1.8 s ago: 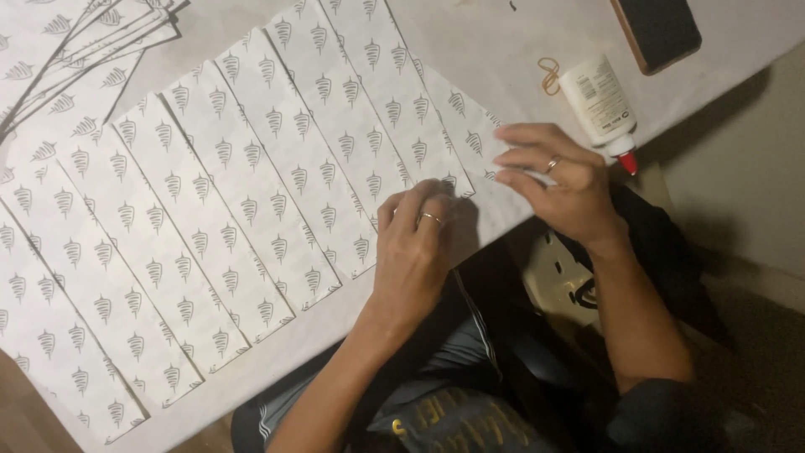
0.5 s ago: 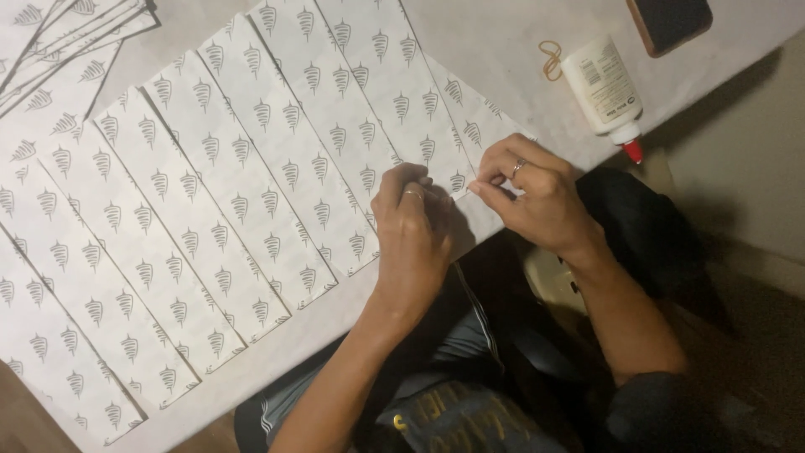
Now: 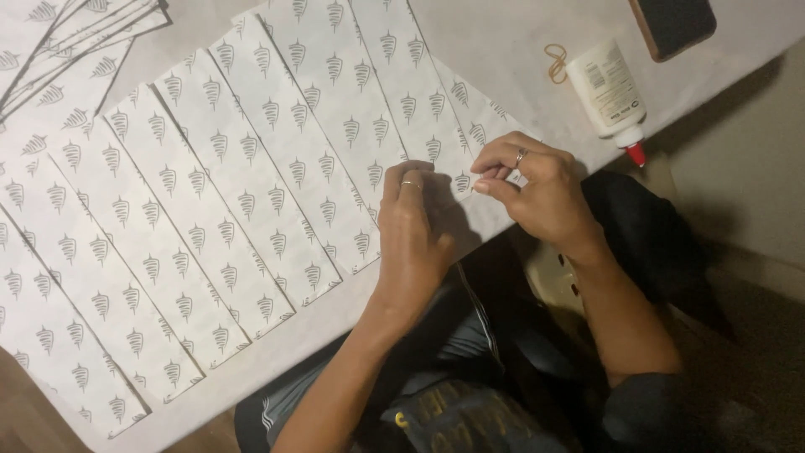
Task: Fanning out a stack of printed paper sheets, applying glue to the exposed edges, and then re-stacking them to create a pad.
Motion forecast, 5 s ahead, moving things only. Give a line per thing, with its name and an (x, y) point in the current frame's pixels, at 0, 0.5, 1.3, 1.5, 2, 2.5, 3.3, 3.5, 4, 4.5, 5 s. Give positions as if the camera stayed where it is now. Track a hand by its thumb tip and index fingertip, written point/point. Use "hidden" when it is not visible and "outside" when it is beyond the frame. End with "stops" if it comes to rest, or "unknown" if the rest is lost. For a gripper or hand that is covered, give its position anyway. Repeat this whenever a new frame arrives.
batch of white leaf-printed paper sheets: (264, 193) (260, 197) (253, 213) (254, 212) (258, 212) (260, 213) (250, 211) (245, 215) (233, 217) (231, 221) (237, 220)
left hand: (441, 222)/(448, 189) (450, 227)/(446, 183) (393, 240)/(400, 234) (391, 236)/(398, 230) (400, 237)/(402, 236) (397, 228)/(393, 229) (392, 235)/(399, 224) (387, 247)/(398, 221) (346, 276)/(348, 266) (343, 278)/(342, 268) (348, 264)/(347, 268)
right hand: (473, 183)/(472, 172) (480, 180)/(472, 171) (419, 227)/(413, 217) (421, 224)/(418, 221) (429, 213)/(430, 216) (409, 221)/(418, 199) (413, 218)/(415, 197) (426, 205)/(414, 199) (374, 255)/(366, 248) (377, 256)/(374, 258) (375, 247)/(383, 249)

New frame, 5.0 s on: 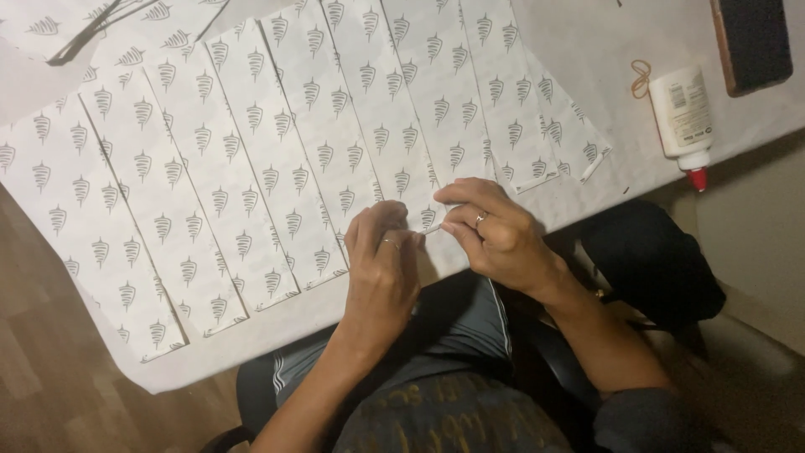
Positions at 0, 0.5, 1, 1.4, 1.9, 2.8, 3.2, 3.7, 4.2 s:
batch of white leaf-printed paper sheets: (314, 167) (316, 161) (308, 166) (306, 166) (297, 162) (294, 164) (293, 163) (287, 161) (274, 165)
left hand: (411, 230)/(408, 234) (400, 232)/(403, 225) (399, 230)/(405, 224) (402, 240)/(414, 225) (350, 262)/(355, 254) (351, 252)/(349, 248) (376, 243)/(355, 242) (346, 250)/(348, 243) (278, 294)/(268, 285)
right hand: (440, 219)/(446, 223) (439, 218)/(443, 206) (444, 217)/(441, 207) (448, 211)/(441, 207) (391, 248)/(385, 242) (374, 244)/(382, 229) (388, 236)/(382, 230) (376, 240)/(380, 226) (391, 231)/(387, 230)

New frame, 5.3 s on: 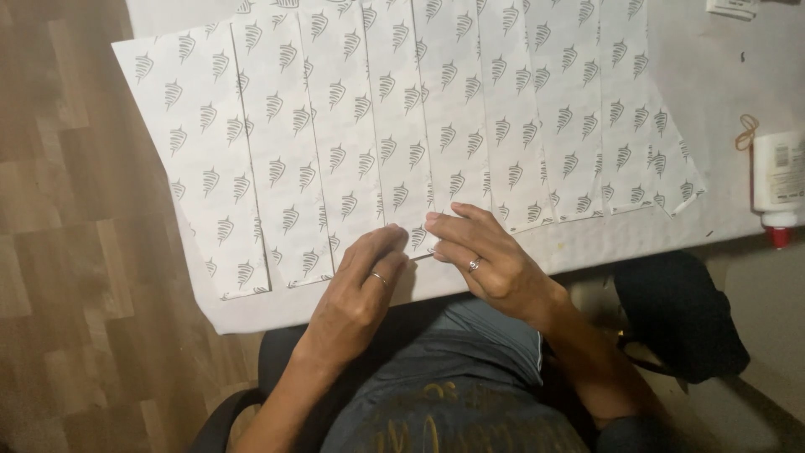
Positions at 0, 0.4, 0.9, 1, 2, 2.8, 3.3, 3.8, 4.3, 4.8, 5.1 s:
left hand: (403, 258)/(403, 252) (405, 248)/(395, 249) (402, 248)/(396, 241) (400, 247)/(398, 242) (388, 245)/(403, 233) (371, 276)/(398, 254) (340, 272)/(346, 262) (346, 270)/(339, 269) (347, 261)/(338, 258) (342, 261)/(340, 248) (351, 260)/(349, 253)
right hand: (435, 250)/(434, 246) (431, 244)/(435, 245) (414, 244)/(426, 227) (427, 238)/(432, 227) (426, 240)/(430, 224) (438, 232)/(430, 225) (371, 267)/(368, 258) (377, 264)/(379, 261) (375, 252)/(380, 247) (378, 251)/(376, 247) (381, 256)/(378, 246)

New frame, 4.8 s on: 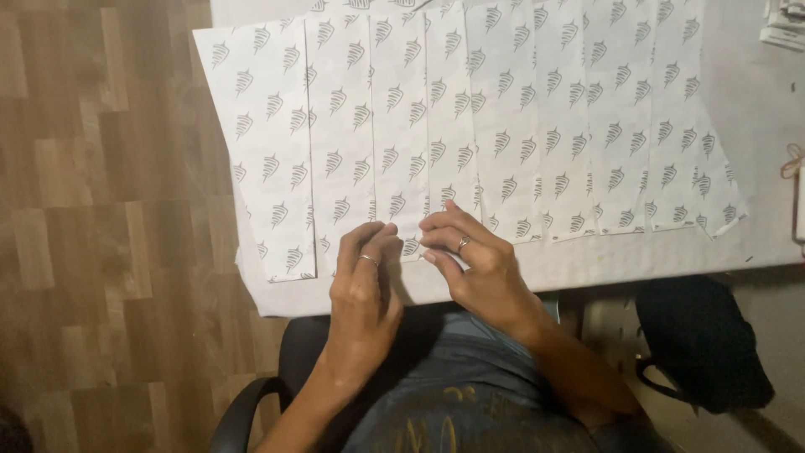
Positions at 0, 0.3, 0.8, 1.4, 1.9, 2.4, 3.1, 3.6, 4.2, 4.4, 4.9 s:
left hand: (394, 253)/(392, 240) (399, 254)/(397, 246) (389, 258)/(402, 246) (326, 282)/(325, 263) (331, 277)/(329, 274) (333, 263)/(321, 257) (322, 258)/(320, 254) (268, 287)/(260, 272) (269, 275)/(266, 275) (269, 269)/(261, 274) (264, 261)/(244, 249)
right hand: (426, 247)/(425, 243) (426, 252)/(426, 242) (419, 251)/(426, 242) (365, 274)/(365, 258) (361, 266)/(367, 267) (343, 262)/(353, 249) (364, 262)/(362, 253) (289, 286)/(290, 267) (290, 270)/(298, 270) (289, 264)/(304, 269) (296, 260)/(302, 257)

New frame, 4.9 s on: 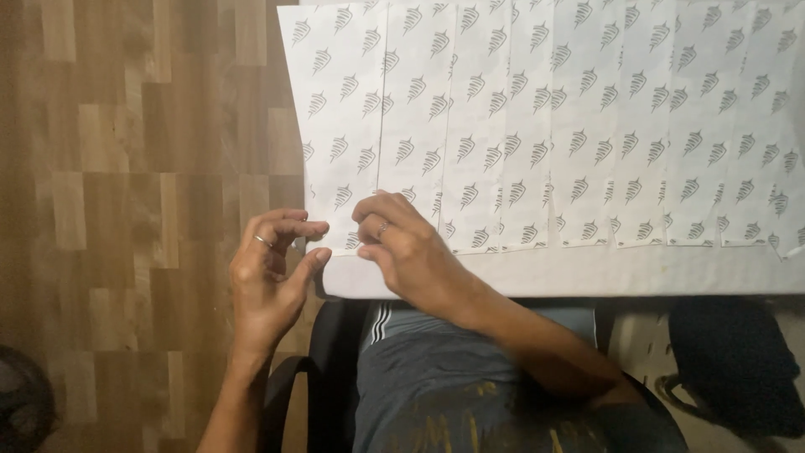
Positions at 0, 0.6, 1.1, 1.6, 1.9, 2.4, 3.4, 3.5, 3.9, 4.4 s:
batch of white leaf-printed paper sheets: (538, 126) (546, 129) (546, 134) (555, 135) (555, 135) (549, 128) (515, 133) (520, 139) (569, 130) (597, 104)
left hand: (328, 245)/(311, 232) (328, 248)/(301, 220) (321, 243)/(302, 217) (319, 220)/(325, 233) (326, 156)/(322, 162) (422, 140)/(351, 92) (506, 149)/(437, 88) (522, 156)/(459, 97) (619, 118)/(518, 103) (571, 126)/(537, 80)
right hand: (357, 247)/(364, 245) (361, 248)/(369, 237) (368, 246)/(365, 229) (598, 222)/(581, 238) (785, 186)/outside (731, 160)/(756, 178) (552, 157)/(556, 104) (522, 189)/(535, 118) (603, 205)/(622, 125) (724, 183)/(727, 156)

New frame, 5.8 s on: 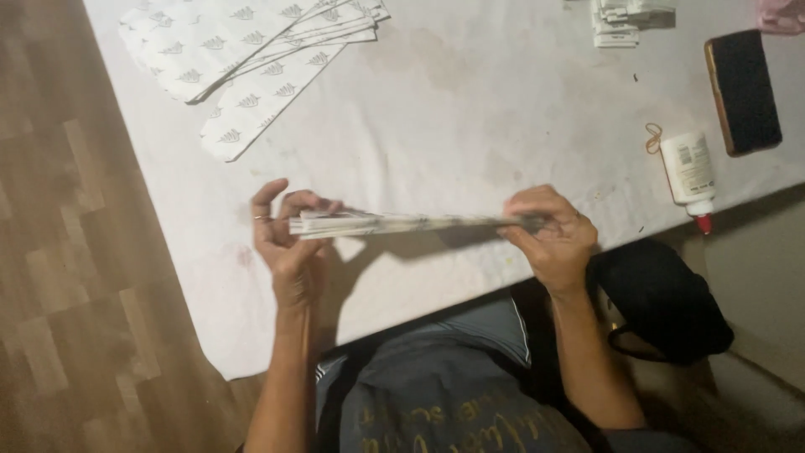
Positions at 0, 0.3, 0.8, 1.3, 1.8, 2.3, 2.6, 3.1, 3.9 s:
batch of white leaf-printed paper sheets: (415, 224) (419, 210) (423, 228) (419, 228) (420, 231) (418, 227) (418, 230) (418, 232) (409, 370)
left hand: (336, 233)/(282, 185) (370, 231)/(323, 189) (368, 246)/(328, 206) (373, 245)/(335, 205) (366, 244)/(336, 208) (362, 241)/(332, 207) (366, 244)/(334, 208) (361, 243)/(344, 217) (630, 388)/(563, 407)
right hand: (489, 228)/(513, 208) (483, 225)/(549, 165) (543, 215)/(545, 213) (536, 222)/(542, 219) (540, 211)/(544, 207) (539, 210)/(537, 205) (538, 208)/(538, 204) (505, 232)/(518, 199) (594, 364)/(637, 364)

